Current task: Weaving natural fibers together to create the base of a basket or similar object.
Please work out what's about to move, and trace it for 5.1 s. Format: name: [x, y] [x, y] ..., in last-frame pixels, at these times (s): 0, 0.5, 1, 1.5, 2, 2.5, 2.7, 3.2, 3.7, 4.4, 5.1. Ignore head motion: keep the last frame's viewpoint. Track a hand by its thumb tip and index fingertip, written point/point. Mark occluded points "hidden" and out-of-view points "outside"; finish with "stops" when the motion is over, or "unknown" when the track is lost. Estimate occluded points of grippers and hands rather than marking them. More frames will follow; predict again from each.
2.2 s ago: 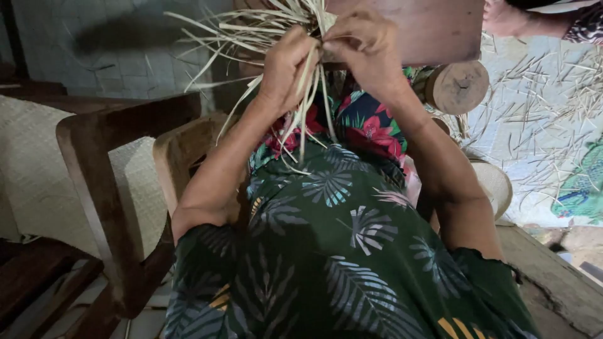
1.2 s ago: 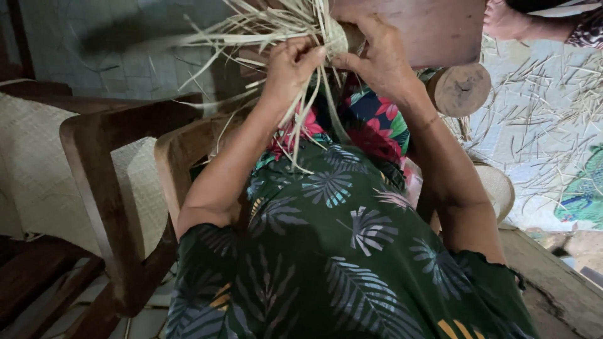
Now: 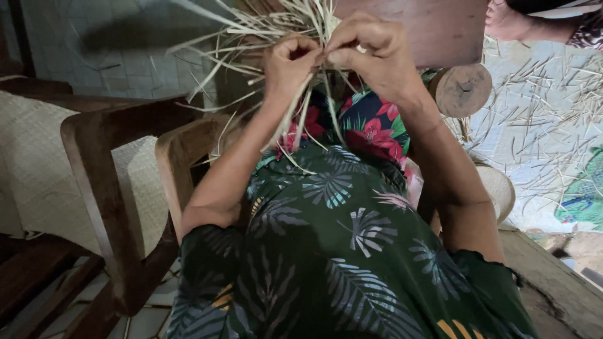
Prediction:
left hand: [321, 53]/[319, 53] [323, 52]/[312, 53] [315, 52]/[319, 56] [313, 47]/[317, 48] [315, 50]/[322, 51] [320, 50]/[322, 49] [321, 57]/[324, 56] [322, 55]/[325, 54] [325, 50]/[328, 39] [323, 47]/[322, 44] [315, 57]/[318, 57]
right hand: [326, 54]/[328, 51] [338, 52]/[339, 43] [321, 45]/[321, 38] [317, 40]/[321, 45] [319, 58]/[322, 60] [332, 51]/[329, 49] [327, 30]/[328, 36] [323, 52]/[327, 48] [330, 70]/[335, 73] [341, 55]/[334, 42] [309, 69]/[315, 64]

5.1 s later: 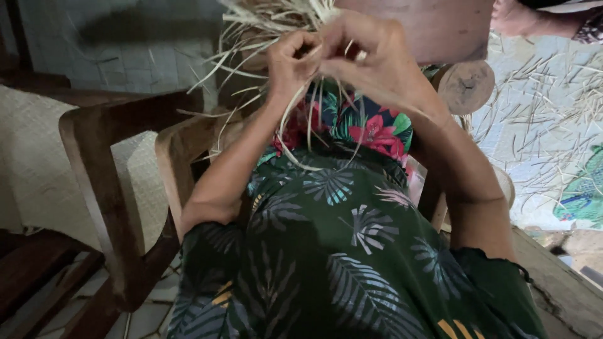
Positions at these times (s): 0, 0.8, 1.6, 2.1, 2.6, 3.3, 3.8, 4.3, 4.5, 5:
partly woven straw basket with loose strands: [322, 30] [324, 31] [319, 36] [325, 34] [327, 35] [336, 37] [342, 36] [337, 30] [327, 23] [324, 29]
left hand: [318, 52]/[321, 52] [321, 54]/[323, 54] [311, 53]/[317, 57] [332, 58]/[322, 65] [327, 49]/[334, 59] [326, 50]/[312, 65] [334, 44]/[331, 44] [330, 39]/[324, 43] [329, 35]/[321, 42] [319, 34]/[321, 32]
right hand: [313, 63]/[319, 58] [326, 47]/[319, 51] [312, 42]/[319, 32] [324, 49]/[322, 47] [323, 51]/[329, 57] [332, 62]/[337, 72] [349, 59]/[354, 11] [346, 43]/[363, 19] [335, 39]/[328, 30] [330, 29]/[341, 34]

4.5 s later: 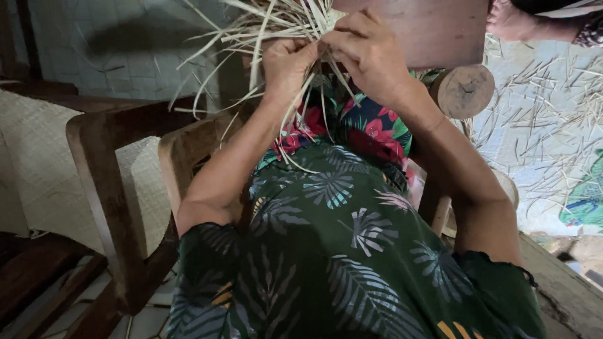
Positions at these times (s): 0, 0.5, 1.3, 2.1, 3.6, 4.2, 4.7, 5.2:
partly woven straw basket with loose strands: [324, 30] [321, 35] [328, 41] [316, 39] [318, 36] [324, 41] [332, 51] [322, 40]
left hand: [327, 41]/[319, 48] [317, 41]/[319, 39] [317, 52]/[311, 51] [275, 40]/[315, 50] [324, 53]/[317, 58] [328, 55]/[328, 54] [323, 52]/[324, 56] [317, 46]/[313, 58]
right hand: [332, 45]/[325, 36] [328, 35]/[338, 41] [343, 53]/[342, 17] [316, 45]/[318, 47] [314, 42]/[319, 43] [321, 46]/[329, 51] [331, 32]/[329, 37] [329, 56]/[331, 64]

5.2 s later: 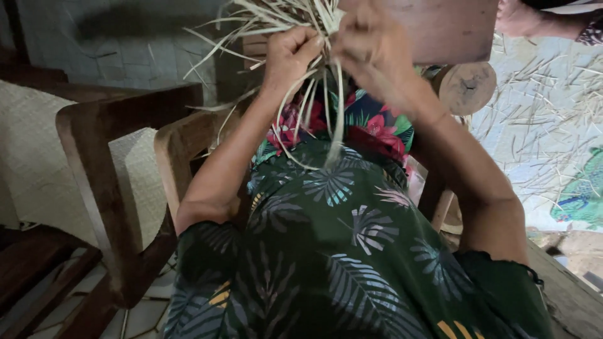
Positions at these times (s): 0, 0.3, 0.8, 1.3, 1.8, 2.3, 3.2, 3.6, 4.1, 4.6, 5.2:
partly woven straw basket with loose strands: [328, 32] [336, 31] [340, 42] [341, 40] [349, 31] [349, 35] [339, 36] [347, 39] [344, 36] [334, 34] [339, 43]
left hand: [321, 38]/[317, 51] [332, 44]/[323, 55] [338, 47]/[320, 63] [334, 48]/[330, 58] [337, 42]/[314, 60] [339, 42]/[333, 49] [321, 40]/[322, 49] [338, 49]/[329, 55] [335, 53]/[332, 60] [338, 52]/[339, 55] [334, 46]/[330, 61]
right hand: [335, 50]/[336, 58] [340, 49]/[338, 50] [345, 28]/[338, 32] [336, 22]/[342, 30] [348, 71]/[352, 86] [363, 51]/[379, 28] [330, 68]/[327, 57] [360, 59]/[363, 22] [365, 44]/[354, 37] [337, 42]/[340, 48] [331, 31]/[345, 46]

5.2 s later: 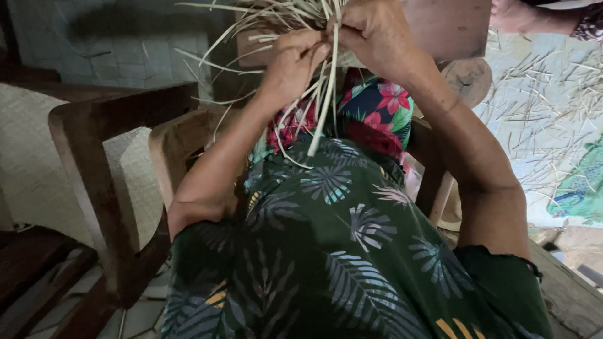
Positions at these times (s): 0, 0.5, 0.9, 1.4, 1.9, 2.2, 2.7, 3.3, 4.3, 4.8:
partly woven straw basket with loose strands: [334, 40] [336, 35] [336, 41] [343, 34] [338, 33] [336, 36] [335, 35] [345, 40] [327, 24] [326, 25]
left hand: [329, 43]/[325, 58] [330, 43]/[330, 47] [338, 55]/[331, 63] [335, 47]/[338, 48] [349, 54]/[338, 61] [339, 51]/[332, 60] [335, 46]/[337, 51] [330, 42]/[329, 44] [326, 35]/[324, 39] [313, 36]/[308, 39]
right hand: [325, 27]/[340, 43] [335, 47]/[333, 51] [324, 16]/[330, 24] [336, 54]/[344, 59] [340, 35]/[346, 40] [337, 33]/[340, 27] [339, 40]/[338, 35] [355, 55]/[367, 15] [325, 37]/[323, 25] [317, 55]/[317, 57]

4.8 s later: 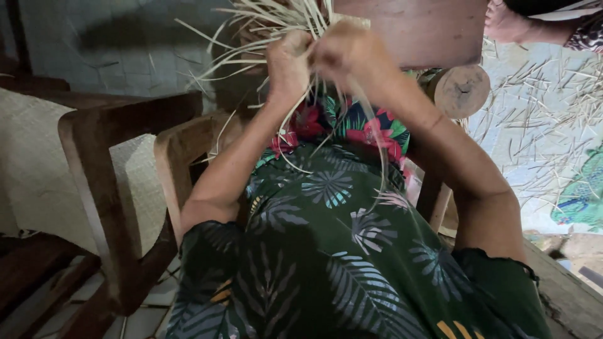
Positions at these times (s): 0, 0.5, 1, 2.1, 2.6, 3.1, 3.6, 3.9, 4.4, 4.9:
partly woven straw basket with loose strands: [326, 34] [338, 45] [335, 44] [330, 31] [330, 45] [332, 35] [333, 27] [326, 41] [328, 45] [341, 45]
left hand: [313, 44]/[308, 47] [335, 45]/[291, 56] [320, 62]/[319, 66] [322, 51]/[323, 55] [325, 37]/[330, 37] [327, 45]/[329, 46] [329, 36]/[316, 47] [331, 54]/[332, 57] [332, 57]/[336, 53] [331, 50]/[329, 42]
right hand: [317, 61]/[317, 64] [349, 61]/[353, 28] [351, 44]/[357, 33] [342, 32]/[332, 35] [331, 57]/[327, 40] [333, 30]/[327, 27] [332, 53]/[326, 43] [328, 25]/[325, 31] [328, 47]/[332, 51] [346, 63]/[352, 26]

